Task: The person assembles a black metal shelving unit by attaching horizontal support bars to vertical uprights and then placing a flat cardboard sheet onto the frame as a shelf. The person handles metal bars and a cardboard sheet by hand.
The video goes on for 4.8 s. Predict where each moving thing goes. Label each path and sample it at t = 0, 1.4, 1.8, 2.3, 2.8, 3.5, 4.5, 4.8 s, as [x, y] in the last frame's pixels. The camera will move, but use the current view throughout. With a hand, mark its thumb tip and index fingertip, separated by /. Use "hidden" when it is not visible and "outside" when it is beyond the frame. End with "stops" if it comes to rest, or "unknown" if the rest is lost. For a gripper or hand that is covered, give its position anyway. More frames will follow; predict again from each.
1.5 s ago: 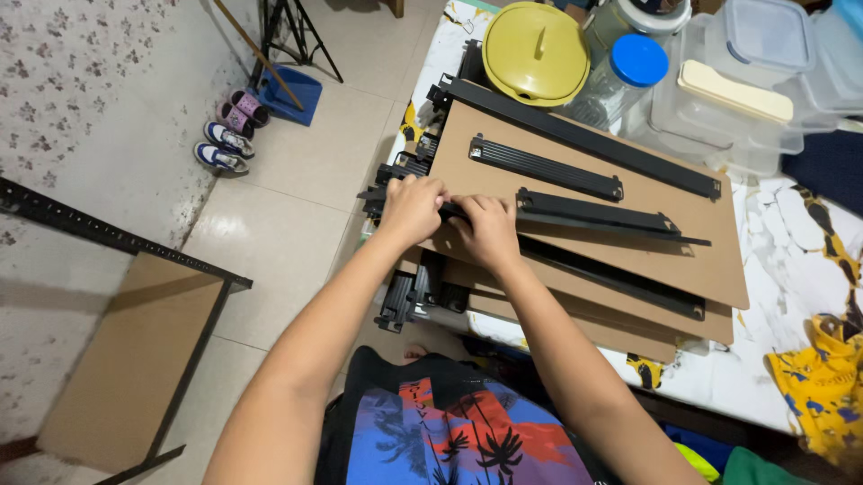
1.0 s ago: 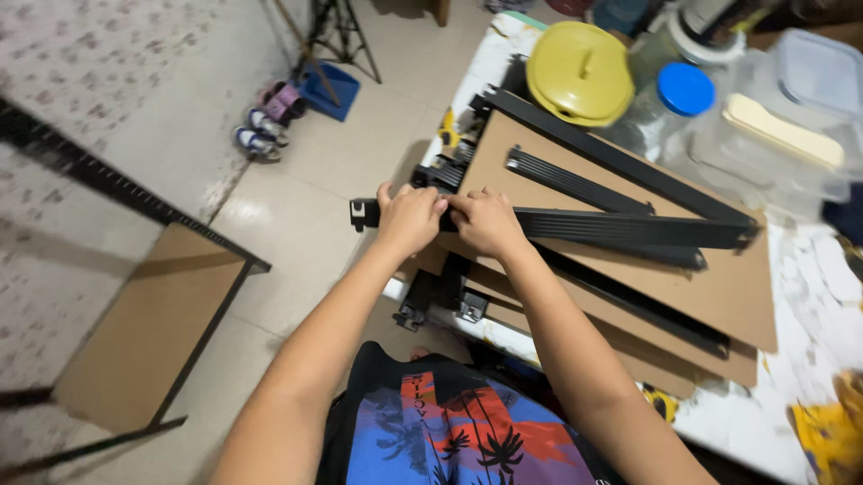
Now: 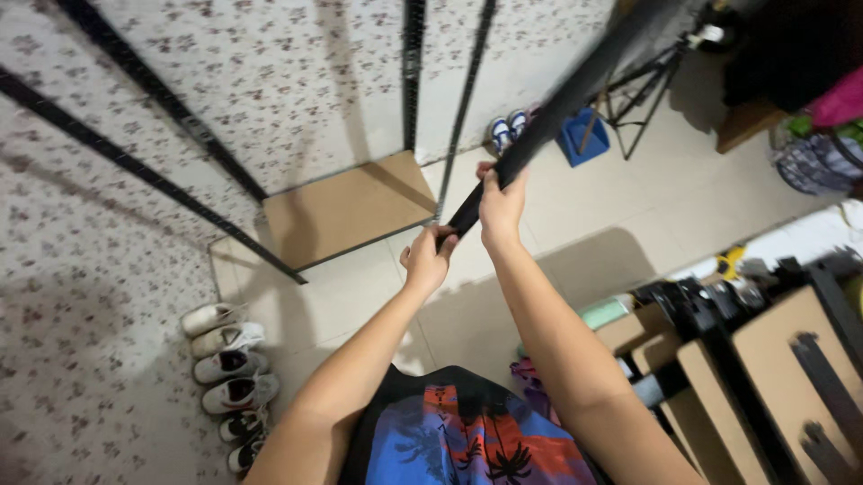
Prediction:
long black metal bar: [519, 151] [270, 95] [265, 79] [286, 94] [273, 73] [259, 62] stops
left hand: [452, 240]/[448, 236] [269, 96]/[267, 102] [259, 92]/[262, 97] [219, 132]/[204, 141] [178, 112]/[157, 110] [172, 91]/[156, 99] [167, 88]/[150, 103] [175, 94]/[137, 102]
right hand: [488, 170]/[502, 157] [297, 113]/[284, 92] [260, 81]/[250, 66] [262, 104]/[248, 93] [240, 81]/[229, 71] [227, 72]/[218, 62] stops

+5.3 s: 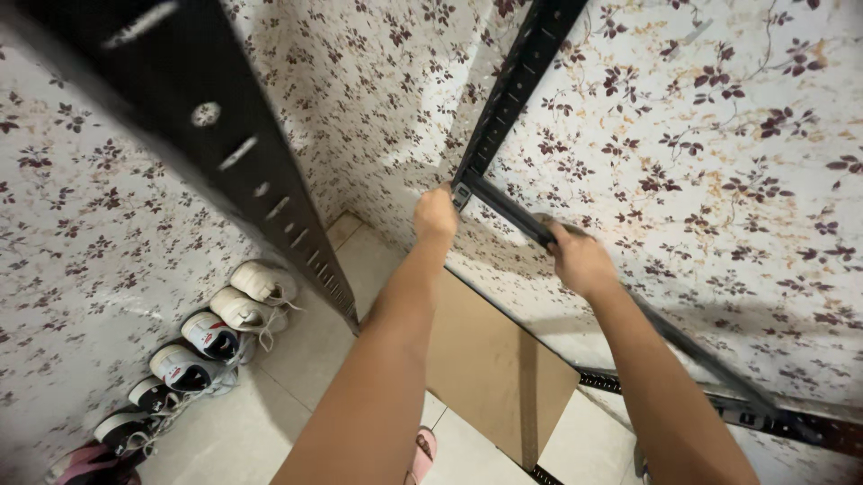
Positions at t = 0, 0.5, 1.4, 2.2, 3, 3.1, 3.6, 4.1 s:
long black metal bar: [600, 278] [592, 280] [582, 286] [622, 271] [609, 269] [609, 267] [603, 284] [601, 290]
left hand: [446, 197]/[450, 188] [446, 205]/[449, 194] [446, 200]/[450, 199] [447, 203]/[449, 199] [445, 205]/[450, 197] [445, 204]/[450, 198] [462, 218]/[451, 199] [481, 174]/[469, 171]
right hand: [552, 249]/[548, 226] [541, 247]/[543, 228] [537, 246]/[534, 221] [530, 203]/[544, 198] [516, 211]/[527, 195] [516, 212]/[525, 199] [511, 221]/[518, 206] [506, 225]/[513, 206]

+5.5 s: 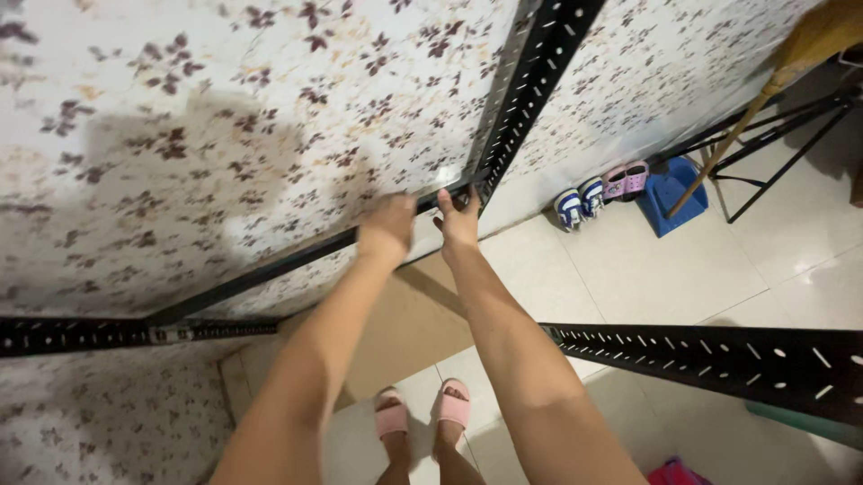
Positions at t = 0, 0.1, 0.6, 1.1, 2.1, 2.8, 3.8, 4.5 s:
long black metal bar: [313, 252] [326, 241] [360, 226] [366, 228] [365, 227] [346, 237] [334, 245] [316, 270]
left hand: [410, 215]/[411, 198] [441, 197]/[444, 180] [446, 176]/[453, 169] [447, 184]/[452, 174] [445, 181]/[449, 171] [446, 183]/[443, 181] [451, 215]/[448, 183] [418, 247]/[428, 203]
right hand: [442, 196]/[469, 187] [448, 189]/[469, 177] [493, 176]/[511, 149] [493, 182]/[496, 156] [488, 181]/[495, 161] [491, 180]/[487, 172] [465, 177]/[469, 172] [454, 205]/[475, 196]

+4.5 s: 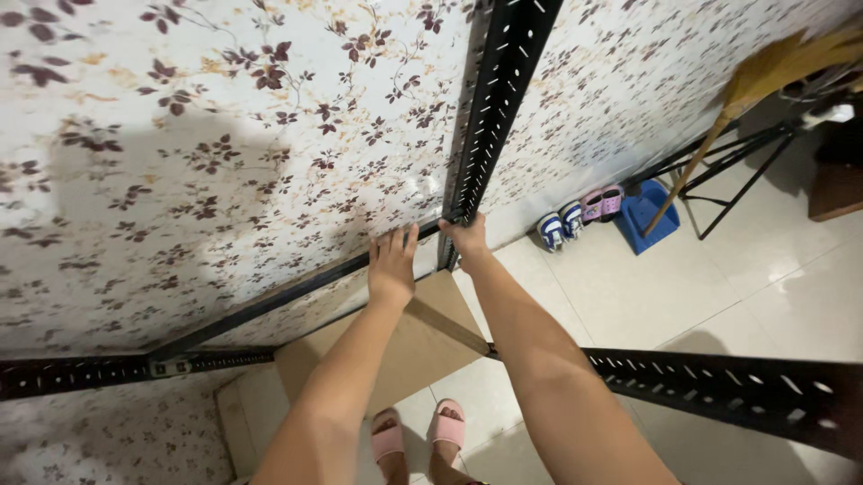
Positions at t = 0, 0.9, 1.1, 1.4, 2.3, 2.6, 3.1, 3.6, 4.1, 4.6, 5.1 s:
long black metal bar: [299, 290] [321, 315] stops
short black metal bar: hidden outside outside outside outside outside [743, 386] [538, 365] [501, 324] [502, 302] [507, 309]
left hand: [405, 266]/[413, 222] [512, 349]/[516, 340] [563, 367]/[550, 366] [705, 459]/[685, 448] outside outside [717, 385]/[726, 341] [544, 354]/[533, 346] [503, 299]/[478, 283] [497, 280]/[482, 273] [495, 265]/[485, 266]
right hand: [441, 223]/[462, 215] [533, 344]/[544, 315] [582, 372]/[591, 345] [728, 462]/[735, 438] outside outside [742, 422]/[773, 393] [541, 387]/[553, 370] [495, 320]/[502, 308] [499, 311]/[501, 291] [503, 308]/[504, 290]

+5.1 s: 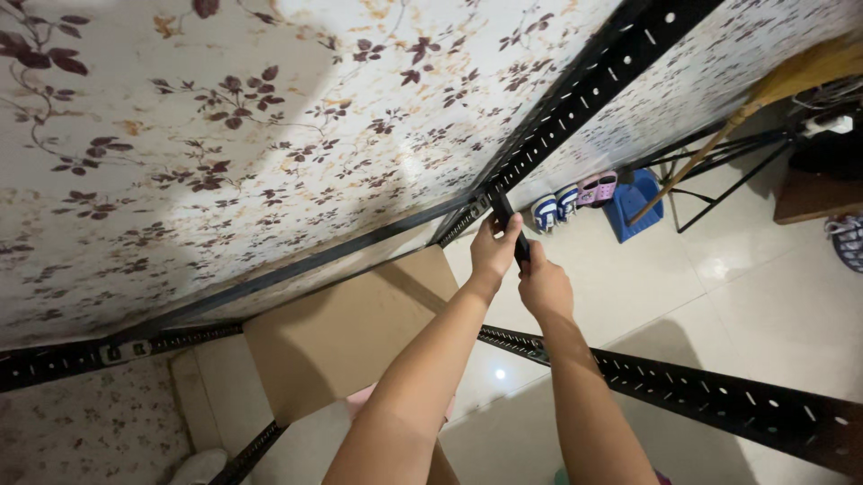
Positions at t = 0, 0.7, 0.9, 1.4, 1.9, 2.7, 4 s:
short black metal bar: [526, 267] [525, 259] [528, 260] [525, 264] [543, 269] [567, 261] [569, 249]
left hand: [520, 215]/[503, 216] [522, 216]/[508, 215] [525, 212]/[510, 213] [526, 215]/[510, 217] [540, 230]/[519, 222] [586, 303]/[564, 292] [585, 289]/[562, 279]
right hand: [525, 266]/[527, 245] [528, 260]/[531, 232] [524, 252]/[529, 234] [521, 253]/[527, 232] [518, 337]/[524, 331] [578, 351]/[590, 340] [569, 336]/[577, 330]

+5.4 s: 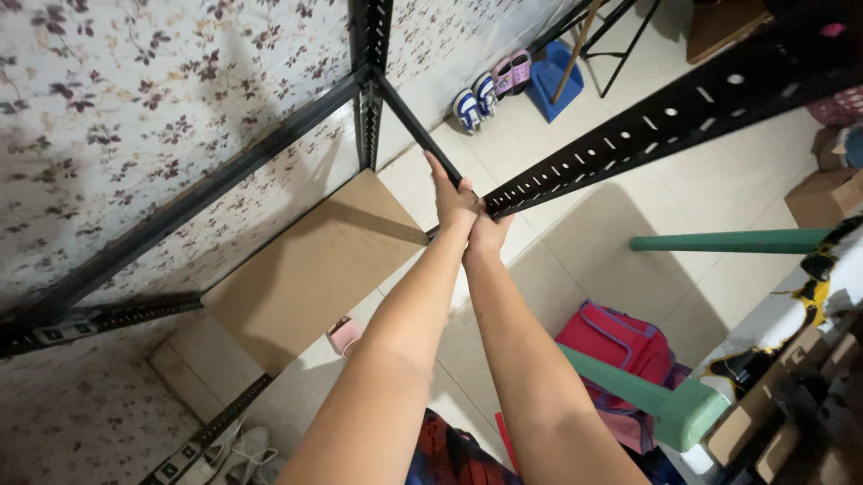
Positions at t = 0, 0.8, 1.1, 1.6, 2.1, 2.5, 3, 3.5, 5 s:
short black metal bar: [429, 144] [400, 116] stops
short black metal bar: hidden hidden outside outside outside outside outside [675, 185] [4, 397]
left hand: [466, 183]/[424, 154] [457, 220]/[446, 206] [516, 250]/[512, 248] [704, 310]/[701, 305] outside [833, 357]/[844, 344] [750, 239]/[756, 247] [593, 223]/[588, 190] [30, 404]/[16, 393]
right hand: [478, 205]/[499, 196] [471, 228]/[499, 194] [523, 260]/[543, 236] [712, 315]/[732, 297] outside [861, 393]/outside [820, 257]/[862, 246] [625, 235]/[668, 194] [14, 391]/[24, 360]

